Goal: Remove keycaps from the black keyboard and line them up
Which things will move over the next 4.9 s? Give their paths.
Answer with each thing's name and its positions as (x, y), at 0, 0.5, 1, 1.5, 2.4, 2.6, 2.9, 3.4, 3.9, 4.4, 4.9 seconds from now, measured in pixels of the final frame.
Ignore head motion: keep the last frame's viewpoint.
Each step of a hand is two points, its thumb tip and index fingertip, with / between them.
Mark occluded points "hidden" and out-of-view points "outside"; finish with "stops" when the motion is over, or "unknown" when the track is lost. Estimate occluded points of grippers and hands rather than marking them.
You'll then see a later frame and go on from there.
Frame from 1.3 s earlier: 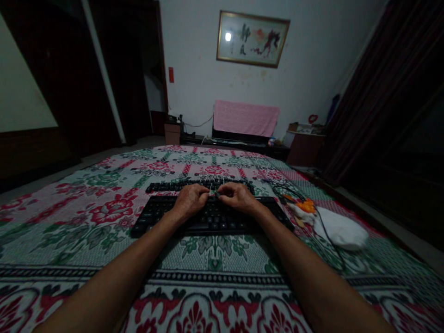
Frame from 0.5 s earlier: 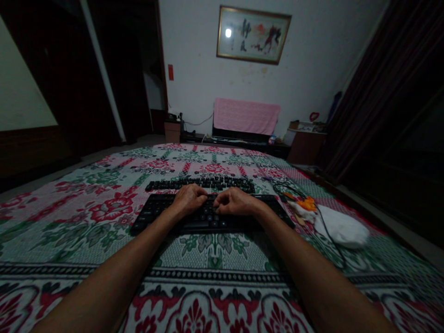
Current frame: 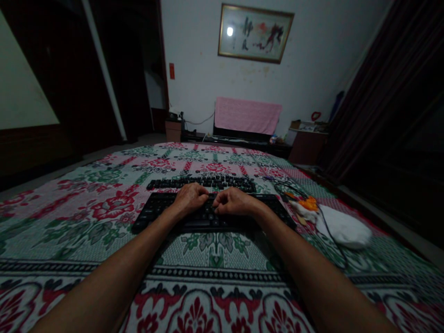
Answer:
black keycap: hidden hidden (213, 209) (213, 209) (234, 186) (232, 187) (231, 189) hidden hidden hidden hidden
left hand: (206, 196)/(209, 195) (208, 199)/(209, 197) (213, 209)/(213, 202) (212, 208)/(213, 203) (208, 201)/(211, 201) (209, 201)/(211, 202) (208, 201)/(211, 201) (215, 197)/(214, 193) (213, 197)/(214, 195) stops
right hand: (218, 211)/(215, 209) (217, 213)/(215, 209) (217, 212)/(215, 211) (217, 209)/(215, 211) (238, 188)/(234, 185) (235, 189)/(233, 187) (235, 189)/(232, 187) (224, 192)/(218, 190) (219, 197)/(215, 193) stops

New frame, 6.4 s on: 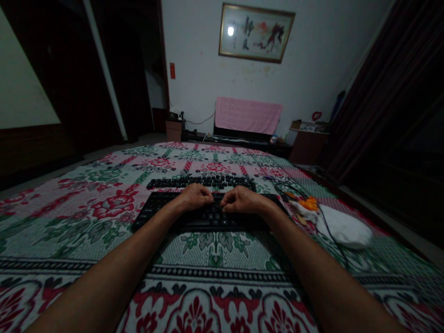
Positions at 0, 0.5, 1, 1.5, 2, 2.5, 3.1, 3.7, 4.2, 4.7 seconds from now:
black keycap: hidden hidden hidden hidden (220, 208) (220, 208) (219, 208) (221, 205) (240, 189) (237, 187)
left hand: (213, 200)/(212, 202) (215, 204)/(213, 203) (219, 206)/(215, 201) (217, 206)/(214, 203) (217, 206)/(214, 203) (219, 207)/(214, 203) (218, 208)/(215, 203) (218, 206)/(214, 203) (215, 202)/(213, 202) (215, 201)/(213, 201)
right hand: (226, 211)/(222, 209) (225, 212)/(222, 210) (225, 212)/(221, 210) (226, 213)/(222, 210) (223, 212)/(222, 209) (224, 212)/(221, 210) (223, 210)/(221, 210) (224, 206)/(223, 208) (244, 190)/(240, 191) (241, 187)/(238, 185)

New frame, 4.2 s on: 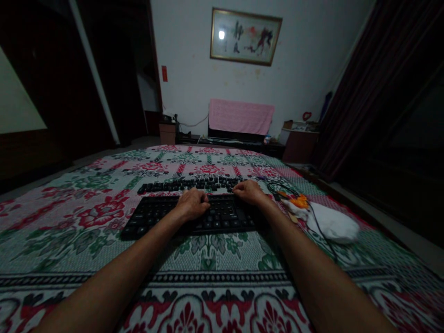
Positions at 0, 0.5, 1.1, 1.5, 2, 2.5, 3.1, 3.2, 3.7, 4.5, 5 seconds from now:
left hand: (208, 204)/(206, 204) (207, 204)/(206, 203) (208, 204)/(206, 204) (208, 204)/(206, 205) (207, 204)/(206, 205) (208, 204)/(206, 205) (207, 204)/(206, 205) (207, 204)/(206, 205) (212, 205)/(207, 204) (217, 209)/(208, 203) (217, 209)/(209, 202)
right hand: (236, 191)/(233, 192) (234, 188)/(231, 186) (231, 192)/(229, 189) (228, 192)/(224, 188) (229, 203)/(223, 198) (229, 204)/(223, 200) (227, 206)/(221, 203) (225, 209)/(219, 205) (223, 213)/(218, 211) (223, 213)/(218, 211) (228, 204)/(222, 204)

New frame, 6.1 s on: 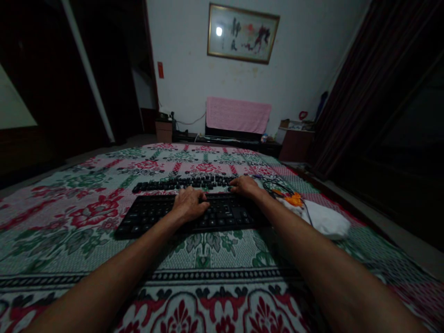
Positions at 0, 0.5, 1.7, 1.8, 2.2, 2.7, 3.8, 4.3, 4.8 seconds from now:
black keycap: hidden hidden hidden hidden (220, 209) (221, 210) (222, 204) (241, 193) (236, 187)
left hand: (208, 203)/(204, 201) (208, 203)/(205, 201) (213, 203)/(209, 200) (214, 204)/(211, 200) (216, 207)/(216, 205) (219, 209)/(217, 207) (218, 208)/(217, 207) (210, 201)/(213, 200) (209, 202)/(212, 198)
right hand: (233, 190)/(230, 185) (232, 190)/(229, 187) (225, 211)/(219, 207) (225, 211)/(219, 207) (224, 212)/(220, 208) (225, 212)/(220, 209) (227, 205)/(222, 205) (243, 194)/(239, 194) (239, 188)/(236, 185)

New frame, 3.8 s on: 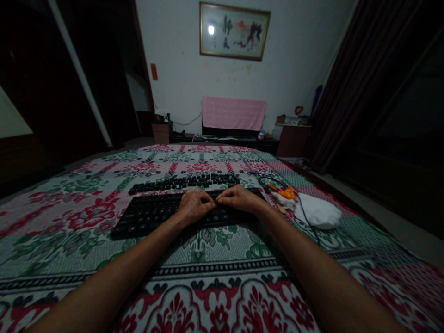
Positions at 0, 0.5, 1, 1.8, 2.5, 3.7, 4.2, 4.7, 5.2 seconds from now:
black keycap: (216, 201) (235, 189) (231, 184) hidden hidden hidden hidden hidden hidden
left hand: (212, 205)/(212, 204) (205, 198)/(208, 197) (204, 199)/(207, 196) (204, 199)/(207, 195) (204, 200)/(207, 196) (206, 198)/(209, 195) (210, 196)/(213, 193) (210, 201)/(212, 200) (208, 201)/(212, 199)
right hand: (221, 201)/(217, 202) (238, 190)/(234, 190) (233, 184)/(231, 181) (229, 182)/(227, 179) (225, 205)/(219, 202) (226, 202)/(221, 201) (230, 203)/(224, 201) (230, 207)/(223, 206) (231, 207)/(224, 205)

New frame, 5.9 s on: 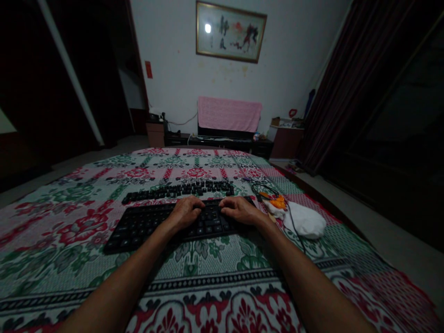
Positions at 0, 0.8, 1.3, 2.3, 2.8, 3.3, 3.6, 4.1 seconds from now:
black keyboard: (191, 222) (191, 222) (191, 222) (191, 221) (190, 221) (181, 223) stops
right hand: (224, 211)/(220, 210) (223, 212)/(218, 211) (225, 209)/(220, 209) (247, 205)/(244, 206) stops

